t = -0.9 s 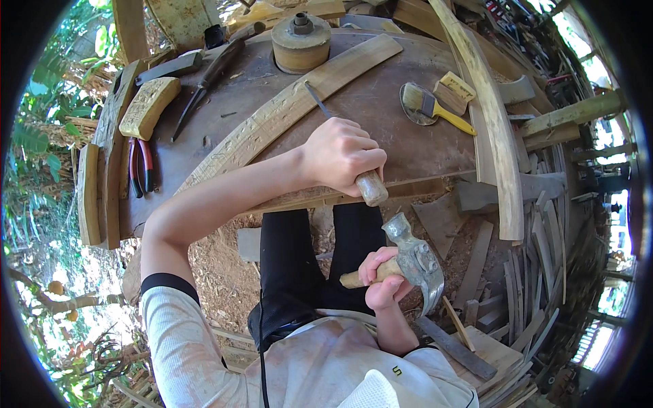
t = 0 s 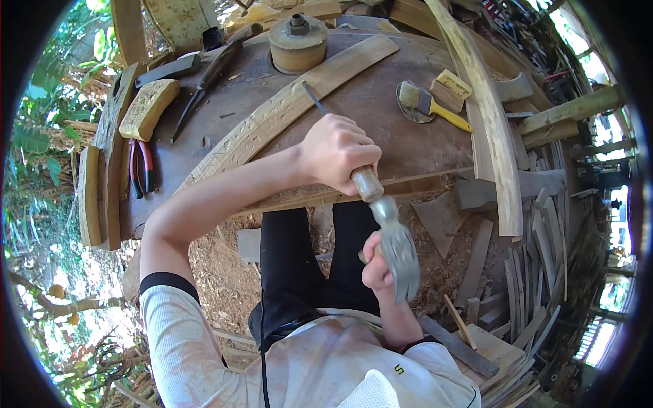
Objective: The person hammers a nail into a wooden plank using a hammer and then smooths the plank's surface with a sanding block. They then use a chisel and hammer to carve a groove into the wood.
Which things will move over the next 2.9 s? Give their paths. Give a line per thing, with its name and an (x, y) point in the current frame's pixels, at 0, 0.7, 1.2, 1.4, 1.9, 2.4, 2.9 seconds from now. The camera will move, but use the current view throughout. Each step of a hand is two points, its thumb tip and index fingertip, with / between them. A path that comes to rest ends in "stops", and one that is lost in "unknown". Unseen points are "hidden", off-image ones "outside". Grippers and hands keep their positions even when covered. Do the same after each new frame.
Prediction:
claw hammer with wooden handle: (394, 250) (385, 248) (402, 256) (412, 261) (444, 308) (443, 307) (422, 270)
chisel with wooden handle: (347, 146) (346, 140) (352, 146) (353, 144) (363, 136) stops
left hand: (364, 179)/(361, 167) (363, 173)/(360, 160) (366, 180)/(365, 170) (369, 173)/(367, 164) (374, 162)/(374, 152) (374, 163)/(374, 151) (373, 169)/(370, 156)
right hand: (367, 250)/(367, 250) (362, 243)/(359, 250) (384, 275)/(375, 245) (394, 286)/(380, 250) (437, 348)/(421, 292) (431, 338)/(417, 282) (410, 300)/(396, 251)

